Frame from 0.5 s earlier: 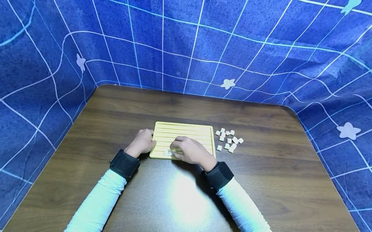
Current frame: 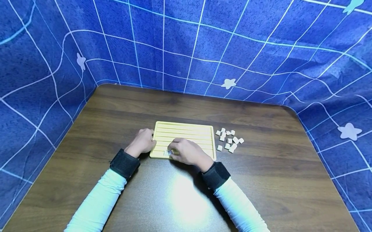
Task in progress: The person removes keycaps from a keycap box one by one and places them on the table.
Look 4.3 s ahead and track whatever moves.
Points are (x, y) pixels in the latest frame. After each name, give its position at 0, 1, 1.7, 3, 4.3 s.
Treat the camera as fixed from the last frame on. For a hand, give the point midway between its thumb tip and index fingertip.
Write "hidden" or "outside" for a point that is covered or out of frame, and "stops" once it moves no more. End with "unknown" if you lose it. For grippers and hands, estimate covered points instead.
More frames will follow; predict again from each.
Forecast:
small white keycap: (170, 153) (171, 153) (187, 144) (227, 146) hidden
right hand: (166, 154) (167, 152) (179, 146) (219, 146) (218, 145)

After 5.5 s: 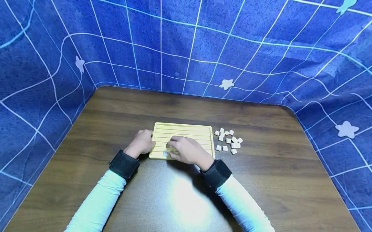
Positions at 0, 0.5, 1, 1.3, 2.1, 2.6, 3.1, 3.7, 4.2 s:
small white keycap: (165, 153) (165, 153) (165, 153) (165, 153) (165, 152) (178, 145) (201, 139) (221, 140) (222, 140)
right hand: (164, 151) (160, 155) (160, 156) (160, 155) (160, 156) (171, 149) (194, 142) (213, 141) (217, 142)

